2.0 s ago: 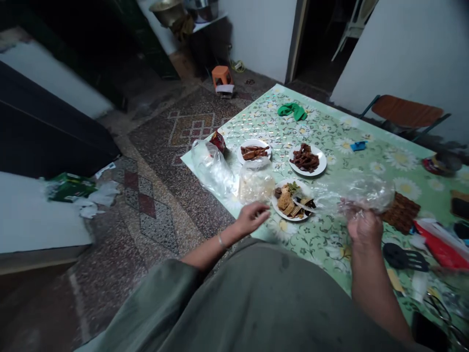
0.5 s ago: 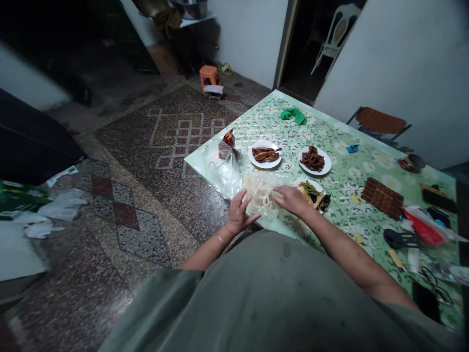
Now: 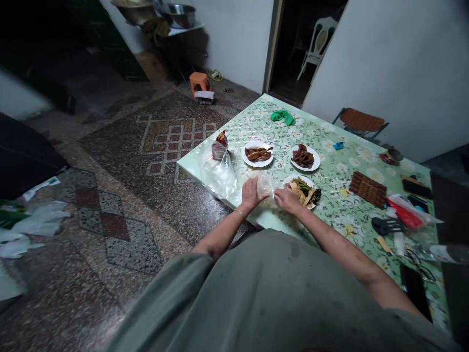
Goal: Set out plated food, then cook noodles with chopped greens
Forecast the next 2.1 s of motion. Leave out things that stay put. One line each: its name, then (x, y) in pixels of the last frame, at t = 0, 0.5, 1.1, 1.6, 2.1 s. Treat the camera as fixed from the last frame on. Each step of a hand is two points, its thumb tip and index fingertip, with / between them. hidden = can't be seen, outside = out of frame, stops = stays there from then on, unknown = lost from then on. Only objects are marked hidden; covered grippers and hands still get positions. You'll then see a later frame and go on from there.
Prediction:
clear plastic bag: (265, 188) (270, 191) (263, 187) (335, 206) (384, 234)
yellowish stained plastic bag: (262, 191) (264, 193) (259, 194) (318, 216) (366, 238)
whitish translucent plastic bag: (220, 174) (220, 174) (219, 172) (246, 171) (348, 223)
left hand: (267, 194)/(255, 178) (259, 188)/(254, 180) (220, 178)/(214, 175) (267, 192)/(263, 194) (355, 260)/(355, 259)
right hand: (275, 196)/(274, 198) (285, 192)/(284, 196) (269, 197)/(268, 196) (374, 198)/(367, 208) (403, 224)/(407, 225)

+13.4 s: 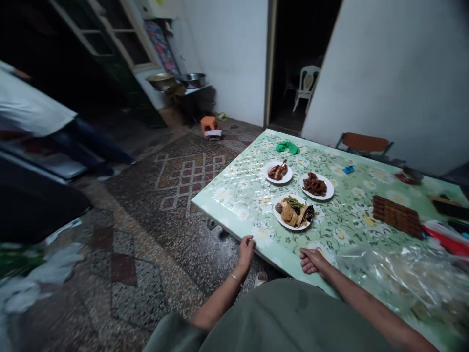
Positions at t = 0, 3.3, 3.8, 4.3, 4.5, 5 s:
right hand: (300, 248)/(301, 257) (280, 253)/(282, 251) (280, 255)/(281, 254) (282, 256)/(282, 256) (283, 256)/(282, 257) (278, 252)/(279, 253)

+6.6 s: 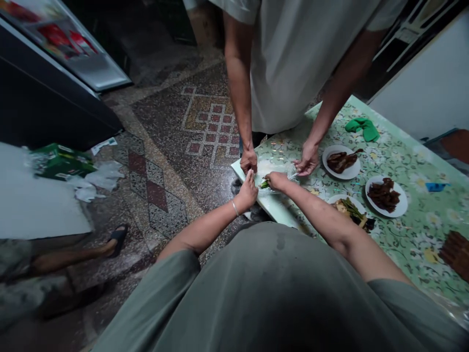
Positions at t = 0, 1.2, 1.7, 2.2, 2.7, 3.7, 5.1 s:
clear bag of greens: (270, 176) (275, 175) (271, 176) (270, 174) (270, 172) (273, 169) (277, 168)
bunch of leafy green stalks: (265, 184) (283, 171) (288, 160) (299, 143) (349, 134) (340, 188) (322, 194)
left hand: (258, 191)/(257, 189) (267, 194)/(265, 196) (266, 193)/(265, 196) unknown
right hand: (268, 184)/(266, 180) (301, 157)/(300, 155) (316, 140)/(314, 139) (337, 109)/(332, 106) (409, 98)/(395, 91) (382, 169)/(374, 165) (344, 170)/(339, 168)

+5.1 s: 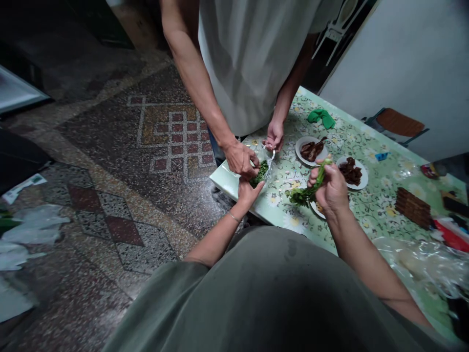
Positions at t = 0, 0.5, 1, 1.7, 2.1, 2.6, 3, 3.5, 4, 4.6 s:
bunch of leafy green stalks: (309, 190) (276, 185) (276, 183) (297, 164) (301, 175) (319, 196) (364, 232) outside outside outside
left hand: (262, 181)/(252, 177) (265, 178)/(268, 175) (268, 182)/(264, 167) (256, 182)/(258, 179) (279, 172)/(279, 163) (334, 177)/(329, 179) (390, 219)/(374, 215) outside outside outside
right hand: (323, 164)/(318, 162) (263, 182)/(263, 174) (273, 167)/(274, 168) (303, 146)/(304, 148) (315, 151)/(310, 153) (340, 172)/(332, 172) (403, 220)/(387, 211) outside outside outside

